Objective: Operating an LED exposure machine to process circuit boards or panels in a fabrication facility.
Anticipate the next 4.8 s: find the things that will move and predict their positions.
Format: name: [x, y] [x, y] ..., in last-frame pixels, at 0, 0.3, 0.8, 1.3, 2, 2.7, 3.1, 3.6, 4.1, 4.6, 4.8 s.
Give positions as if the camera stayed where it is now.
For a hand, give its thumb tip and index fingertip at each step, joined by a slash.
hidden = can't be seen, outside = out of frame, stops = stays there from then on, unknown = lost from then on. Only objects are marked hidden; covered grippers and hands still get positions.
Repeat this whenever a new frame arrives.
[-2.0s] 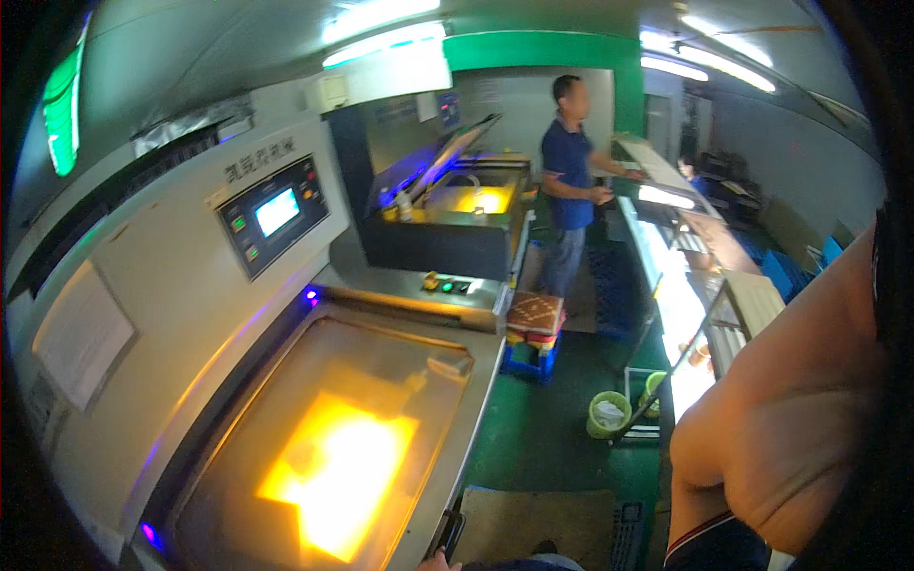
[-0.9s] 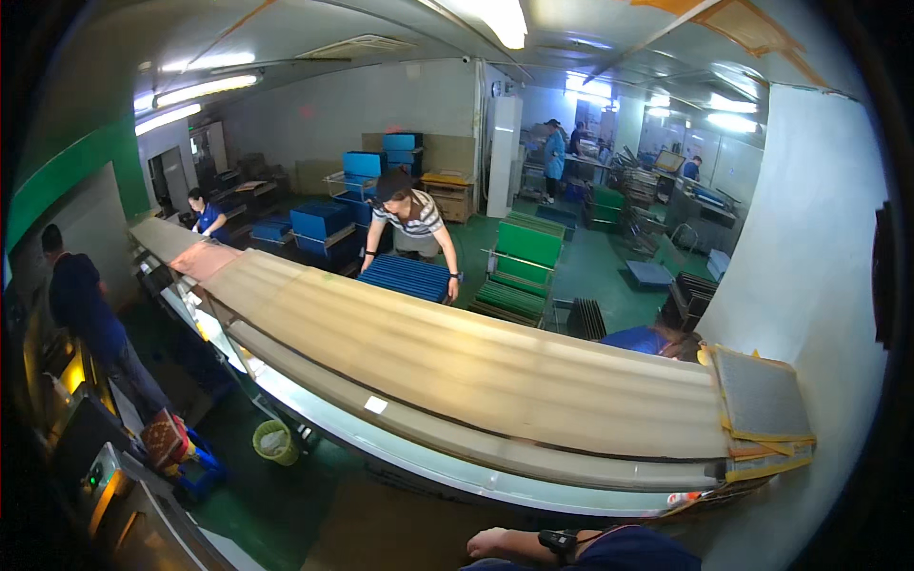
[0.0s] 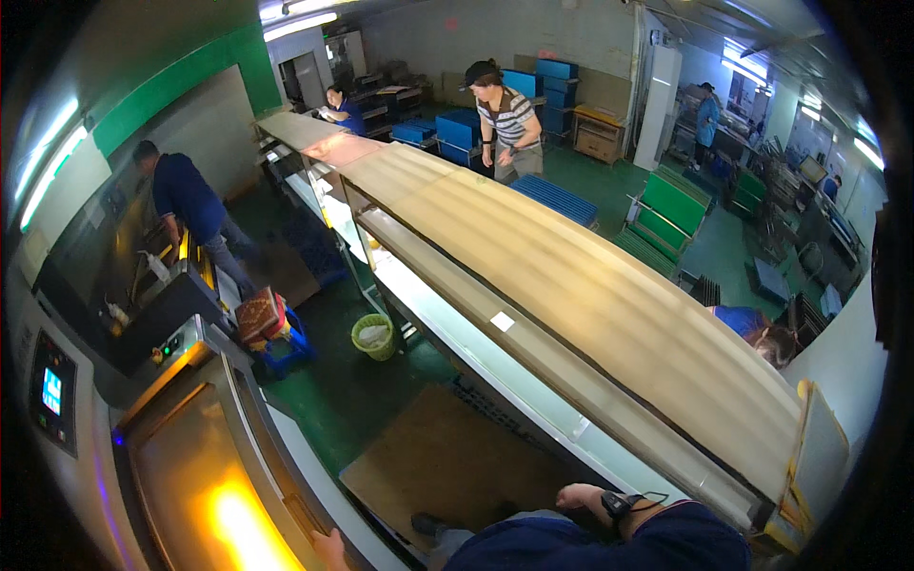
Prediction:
left hand: [335, 532]/[312, 534] [342, 526]/[318, 526] [355, 527]/[335, 530] [353, 515]/[339, 512] [347, 521]/[341, 525] [345, 516]/[332, 518] [340, 503]/[322, 502] [357, 523]/[335, 522] [472, 542]/[471, 541] [423, 516]/[414, 516] [429, 498]/[420, 498]
right hand: [558, 506]/[560, 506] [478, 493]/[475, 488] [516, 502]/[519, 497] [364, 462]/[377, 465] [314, 494]/[331, 497] [361, 424]/[366, 428] [457, 501]/[459, 497] [520, 526]/[517, 521] [584, 557]/[586, 555] [559, 536]/[562, 542] [556, 541]/[558, 548]

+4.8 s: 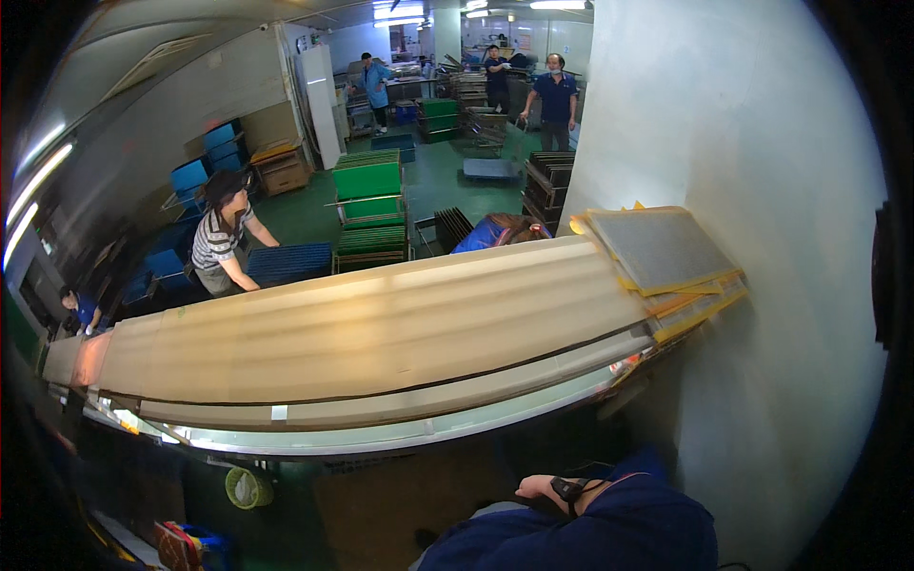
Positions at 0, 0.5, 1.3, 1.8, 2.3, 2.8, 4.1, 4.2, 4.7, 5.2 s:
left hand: [401, 565]/[398, 570] [369, 562]/[367, 566] outside outside outside outside outside outside outside outside
right hand: [514, 494]/[524, 494] [490, 527]/[495, 529] [536, 508]/[533, 504] [556, 528]/[554, 524] [504, 520]/[499, 516] [397, 520]/[390, 519] outside outside unknown

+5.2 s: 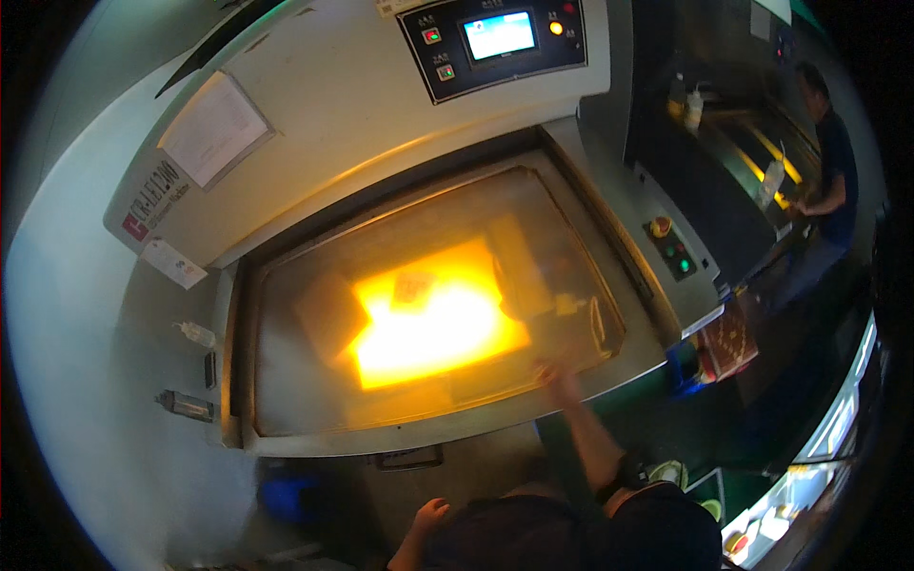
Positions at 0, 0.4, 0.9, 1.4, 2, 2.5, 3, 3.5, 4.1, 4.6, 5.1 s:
hinged exposure frame lid with black handle: hidden hidden hidden hidden [307, 244] [305, 277] [310, 327] [256, 361] [220, 332] [306, 215] [174, 305]
left hand: [449, 504]/[442, 499] [429, 487]/[431, 478] [353, 475]/[356, 476] [395, 477]/[399, 477] [447, 526]/[444, 522] [370, 514]/[372, 510] [324, 523]/[327, 523] [291, 428]/[292, 424] [293, 380]/[267, 373] [276, 372]/[260, 368] [271, 378]/[267, 371]
right hand: [549, 366]/[541, 365] [478, 462]/[480, 455] [365, 432]/[367, 431] [430, 421]/[430, 414] [343, 417]/[356, 415] [365, 323]/[352, 307] [412, 412]/[420, 396] [350, 452]/[364, 445] [230, 378]/[223, 372] [181, 308]/[188, 293] [211, 322]/[195, 308]

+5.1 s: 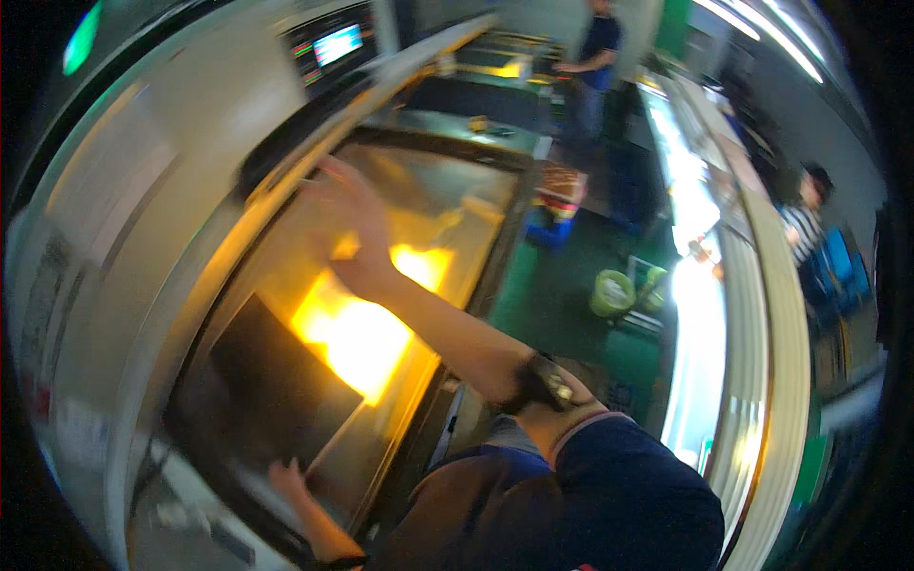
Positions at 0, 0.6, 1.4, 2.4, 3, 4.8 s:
dark rectangular circuit panel: [283, 388] [317, 376] [683, 450] [686, 533] [693, 543] [693, 543]
left hand: [294, 459]/[283, 459] [354, 457]/[331, 441] [406, 437]/[382, 422] [497, 447]/[488, 441] [506, 398]/[508, 393] [465, 363]/[467, 361]
right hand: [306, 243]/[313, 191] [386, 354]/[409, 349] [634, 523]/[619, 523] [625, 566]/[615, 561] [483, 541]/[472, 539] [364, 537]/[359, 538]

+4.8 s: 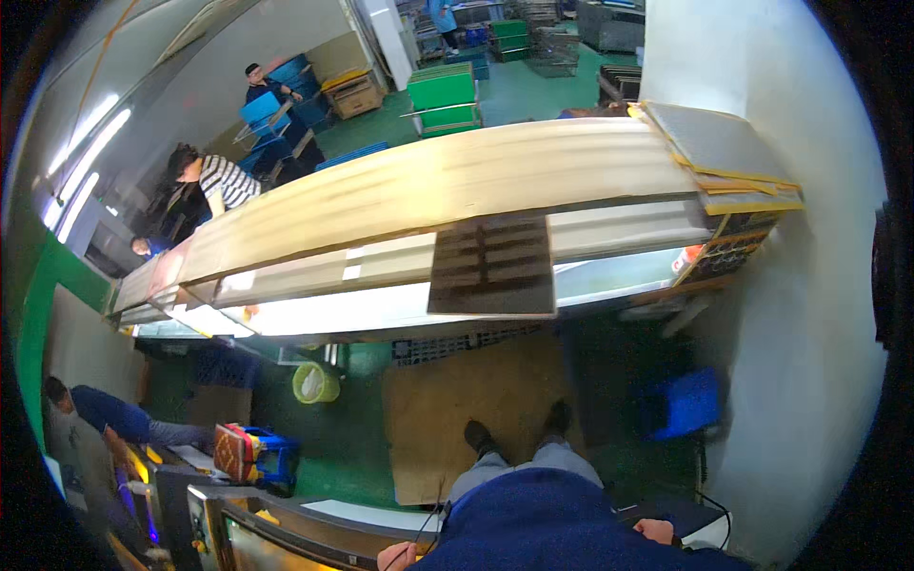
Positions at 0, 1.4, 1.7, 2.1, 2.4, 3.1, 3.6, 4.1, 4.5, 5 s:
left hand: [410, 548]/[410, 542] [397, 507]/[417, 491] [482, 442]/[484, 445] [533, 474]/[532, 475] [541, 477]/[540, 479] outside/[475, 570] outside stops
right hand: [630, 531]/[636, 530] [549, 379]/[551, 378] [546, 355]/[545, 353] [631, 343]/[626, 349] [607, 358]/[610, 361] [577, 384]/[575, 390] [493, 412]/[496, 408] [461, 466]/[461, 462] [470, 453]/[469, 450] [518, 430]/[516, 427]

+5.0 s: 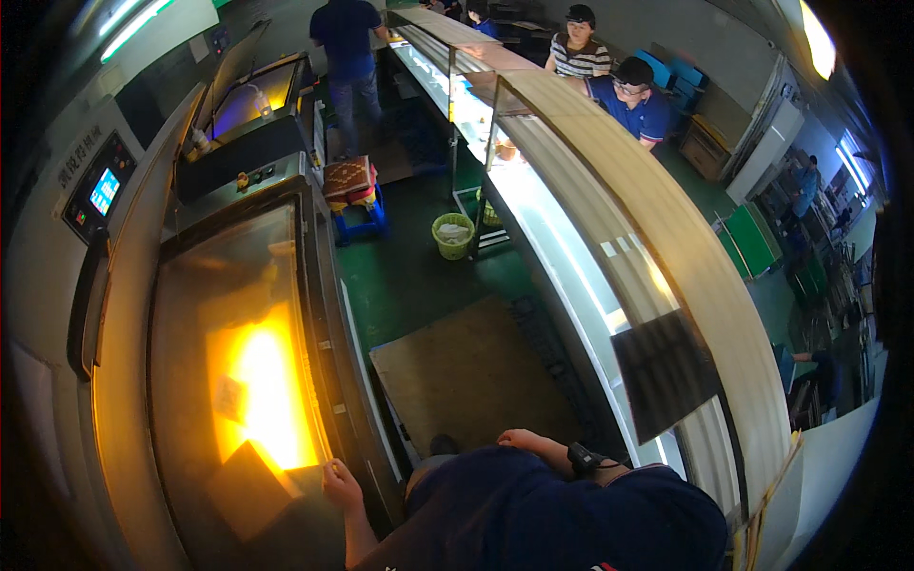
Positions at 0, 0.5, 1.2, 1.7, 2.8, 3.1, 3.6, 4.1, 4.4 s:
left hand: [336, 462]/[336, 464] [490, 443]/[488, 438] [448, 452]/[444, 447] [317, 515]/[299, 518] [322, 516]/[305, 520] [317, 508]/[298, 513] [318, 509]/[300, 513] [309, 499]/[290, 509] [323, 496]/[298, 491]
right hand: [498, 444]/[497, 440] [583, 497]/[585, 491] [575, 479]/[575, 477] [566, 475]/[568, 472] [565, 471]/[564, 468] [554, 457]/[556, 456] [568, 463]/[569, 459] [564, 477]/[564, 473] [565, 475]/[564, 473]

